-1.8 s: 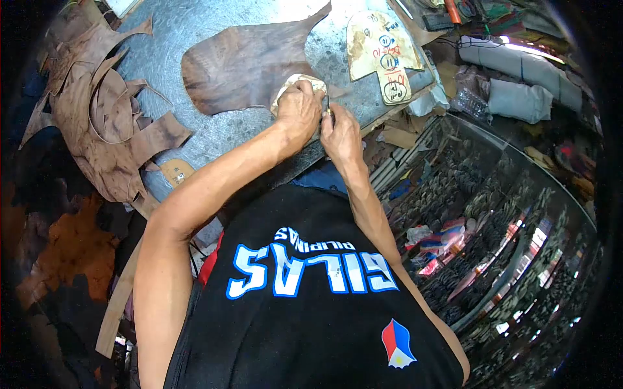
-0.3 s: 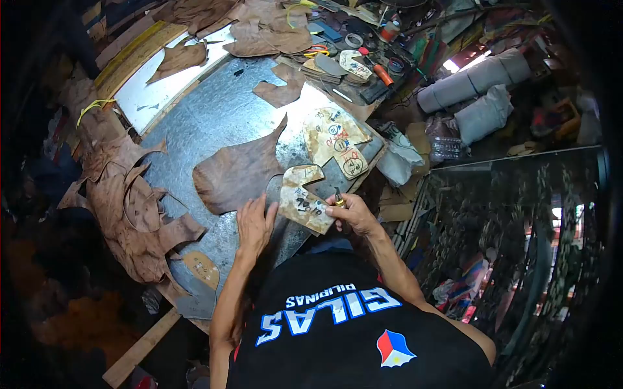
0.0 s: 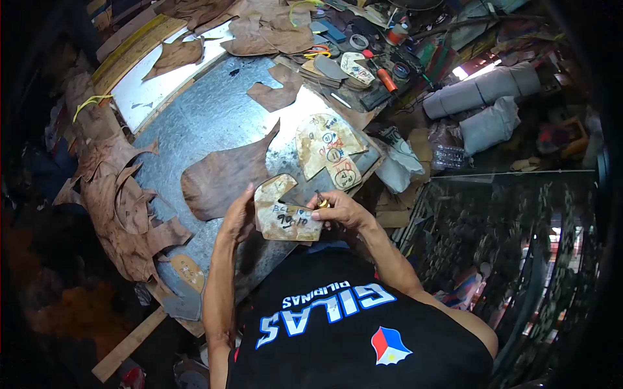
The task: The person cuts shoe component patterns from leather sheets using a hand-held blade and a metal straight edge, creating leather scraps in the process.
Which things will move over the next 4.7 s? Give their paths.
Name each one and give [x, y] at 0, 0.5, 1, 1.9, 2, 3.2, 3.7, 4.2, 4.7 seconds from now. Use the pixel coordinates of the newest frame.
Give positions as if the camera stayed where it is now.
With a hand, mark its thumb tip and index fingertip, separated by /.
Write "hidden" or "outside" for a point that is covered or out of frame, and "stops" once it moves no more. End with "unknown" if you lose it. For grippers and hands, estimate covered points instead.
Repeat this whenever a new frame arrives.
cutting knife with brass collar: [323, 203] [354, 159] [348, 158] [346, 159] [346, 158] [345, 167] [320, 178] [313, 171] [314, 174]
small hook-shaped pattern template: [284, 212] [326, 164] [318, 163] [320, 164] [323, 168] [316, 152] [302, 159] [298, 154] [297, 156]
large brown leather sheet with pointed tail: [226, 178] [226, 178] [226, 178] [229, 179] [227, 181] [246, 209] [253, 214] [241, 210] [254, 195]
hook-shaped brown leather cutout: hidden [281, 143] [286, 75] stops
left hand: [251, 183]/[273, 186] [261, 147]/[261, 143] [284, 84]/[282, 86] [203, 189]/[184, 188] [194, 195]/[175, 196] [207, 191]/[200, 181] [267, 228]/[226, 220] [235, 232]/[207, 231] [217, 191]/[217, 192]
right hand: [312, 215]/[309, 212] [346, 160]/[343, 158] [340, 162]/[340, 162] [338, 162]/[338, 162] [337, 161]/[337, 161] [336, 164]/[328, 157] [314, 179]/[304, 171] [311, 175]/[302, 165] [311, 175]/[304, 165]

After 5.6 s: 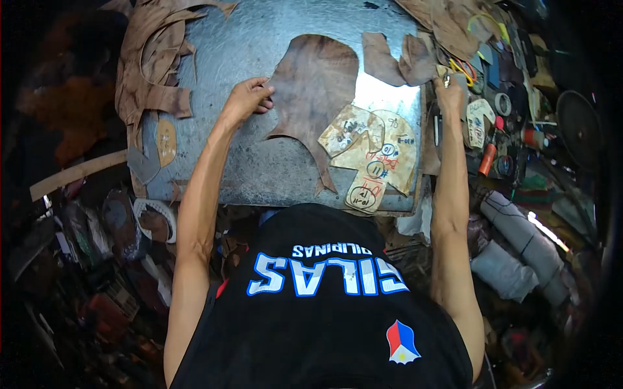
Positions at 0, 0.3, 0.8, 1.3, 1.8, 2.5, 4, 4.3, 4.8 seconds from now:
cutting knife with brass collar: [447, 81] [445, 78] [351, 116] [343, 122] [343, 125] [445, 83] [394, 205] [384, 198] [405, 165]
small hook-shaped pattern template: [347, 133] [347, 133] [347, 133] [347, 133] [347, 133] [347, 133] [359, 168] [348, 183] [362, 152]
large brown leather sheet with pointed tail: [313, 89] [310, 91] [284, 96] [285, 94] [285, 94] [288, 104] [277, 107] [277, 118] [277, 106]
hook-shaped brown leather cutout: [418, 60] [418, 60] [308, 108] [302, 115] [303, 113] [416, 62] stops
left hand: [272, 85]/[268, 79] [264, 95]/[263, 90] [246, 114]/[248, 114] [274, 139]/[248, 104] [267, 133]/[240, 104] [249, 116]/[243, 107] [233, 123]/[230, 124] [234, 124]/[229, 122] [263, 150]/[252, 117]
right hand: [435, 77]/[447, 76] [432, 73]/[437, 74] [335, 119]/[336, 118] [329, 124]/[330, 125] [330, 125]/[331, 125] [439, 76]/[438, 76] [379, 193]/[384, 186] [377, 189]/[372, 181] [388, 153]/[392, 145]

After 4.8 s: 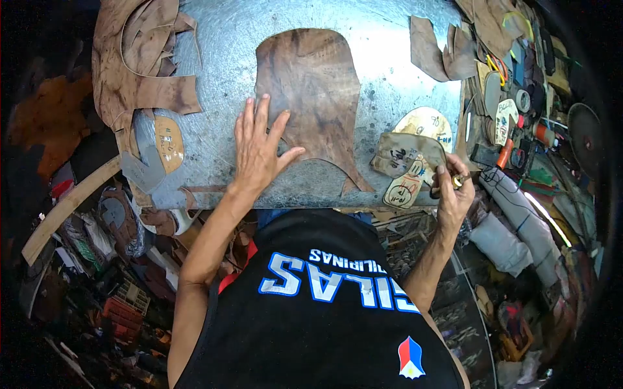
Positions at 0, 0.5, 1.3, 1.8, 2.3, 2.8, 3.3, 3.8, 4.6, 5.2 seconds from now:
cutting knife with brass collar: [457, 181] [396, 143] [393, 232] [389, 231] [390, 231] [408, 204] [410, 197] [408, 198] [407, 198] [409, 191]
small hook-shaped pattern template: [407, 154] [354, 162] [372, 173] [391, 185] [392, 186] [399, 160] [395, 157] [393, 154] [400, 150] [397, 148]
large brown leather sheet with pointed tail: [310, 94] [312, 93] [312, 93] [312, 93] [405, 21] [312, 102] [311, 105] [289, 105] [209, 43] outside
left hand: [299, 150]/[285, 112] [283, 115]/[267, 83] [334, 202]/[339, 193] [346, 88]/[364, 49] outside [304, 167]/[304, 173] [300, 161]/[304, 161] [246, 139]/[248, 106] [137, 79]/[132, 47] [93, 27]/[94, 8]
right hand: [442, 166]/[445, 157] [386, 143]/[375, 133] [404, 210]/[398, 193] [398, 215]/[401, 206] [404, 217]/[406, 208] [415, 187]/[416, 179] [413, 178]/[412, 172] stops

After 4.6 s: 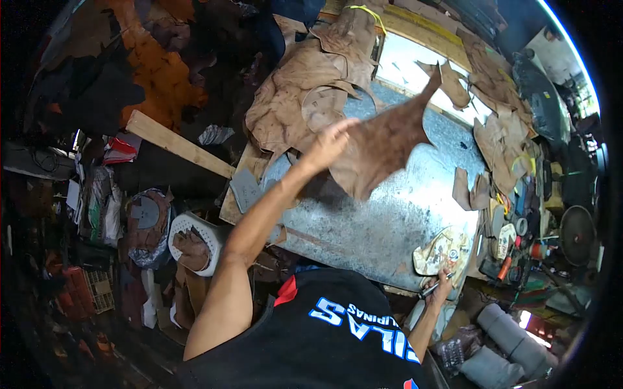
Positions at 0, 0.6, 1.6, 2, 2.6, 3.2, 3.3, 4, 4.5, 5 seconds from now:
cutting knife with brass collar: [435, 286] [437, 282] [436, 282] [438, 281] [443, 278] [440, 278] [439, 277] [440, 279] [445, 271] [473, 212]
large brown leather sheet with pointed tail: [382, 144] [345, 66] [338, 75] [334, 62] [327, 61] stops
hook-shaped brown leather cutout: [481, 192] [481, 192] [481, 192] [481, 192] [481, 192] [483, 195] [477, 186] [420, 182] [421, 183] [415, 196]
left hand: [347, 133]/[358, 117] [311, 73]/[312, 59] [334, 42]/[328, 53] [319, 46]/[315, 50] [462, 185]/[456, 190] [476, 188]/[473, 190] [468, 179]/[465, 181] [401, 177]/[397, 176] [404, 180]/[400, 178] [398, 195]/[396, 192]
right hand: [443, 271]/[443, 269] [442, 271]/[442, 269] [442, 271]/[442, 270] [443, 267]/[441, 268] [441, 271]/[438, 268] [438, 271]/[436, 267] [437, 271]/[435, 267] [438, 269]/[436, 267] [441, 266]/[441, 267] [466, 205]/[464, 211]

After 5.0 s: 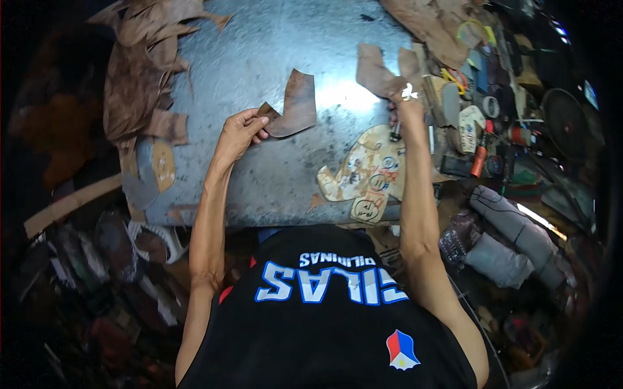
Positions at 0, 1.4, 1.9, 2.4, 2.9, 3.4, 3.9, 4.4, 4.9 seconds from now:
cutting knife with brass collar: [405, 101] [369, 167] [427, 133] [413, 111] [411, 110] [406, 98] outside outside [288, 148]
hook-shaped brown leather cutout: [296, 108] [284, 140] [340, 98] [352, 86] [351, 85] stops
hook-shaped brown leather cutout: [378, 76] [327, 143] [396, 95] [371, 91] [368, 90] stops
broad tan leather scrap with pointed corners: outside outside outside outside outside outside outside outside [232, 95]
left hand: [266, 119]/[268, 113] [245, 155]/[243, 147] [307, 97]/[307, 92] [334, 86]/[334, 84] [319, 77]/[313, 68] [302, 70]/[289, 54] [302, 70]/[288, 54] [303, 68]/[289, 53] [189, 85]/[206, 73]
right hand: [391, 93]/[391, 102] [355, 156]/[352, 164] [412, 120]/[410, 122] [403, 106]/[399, 111] [403, 105]/[398, 108] [398, 76]/[390, 81] outside unknown

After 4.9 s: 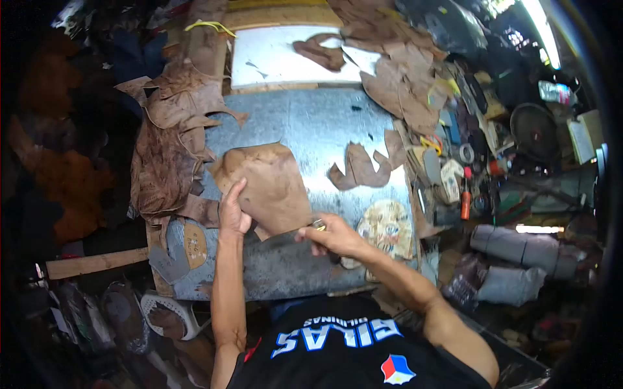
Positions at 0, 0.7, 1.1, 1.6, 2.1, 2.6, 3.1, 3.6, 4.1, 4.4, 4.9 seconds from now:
cutting knife with brass collar: [318, 227] [344, 81] [326, 217] [394, 201] [399, 189] [406, 183] [413, 199] [362, 256] [367, 255] [371, 255] [377, 254]
small hook-shaped pattern template: [362, 240] [362, 240] [362, 240] [362, 240] [362, 240] [362, 240] [362, 240] [351, 251] [357, 238] [356, 239] [365, 234]
hook-shaped brown leather cutout: [367, 168] [367, 168] [367, 168] [367, 168] [366, 169] [382, 155] stops
broad tan leather scrap with pointed corners: [265, 187] [197, 207] stops
small dark brown leather scrap: [320, 52] [320, 48] [308, 158] [295, 225] [294, 226] [297, 225] [296, 227] [289, 231] [291, 235] [288, 243] [281, 257]
left hand: [233, 177]/[244, 168] [175, 199]/[165, 195] [250, 195]/[253, 192] [274, 223]/[272, 215] [264, 220]/[259, 213] [265, 219]/[259, 213] [266, 223]/[258, 213] [265, 227]/[262, 213] [268, 227]/[266, 214] [271, 228]/[269, 214] [277, 255]/[265, 229]
right hand: [302, 227]/[304, 230] [334, 62]/[336, 71] [313, 199]/[306, 205] [385, 197]/[389, 193] [389, 180]/[387, 183] [398, 168]/[397, 168] [408, 183]/[406, 183] [352, 261]/[358, 247] [349, 271]/[346, 253] [348, 271]/[348, 252] [378, 253]/[376, 241]

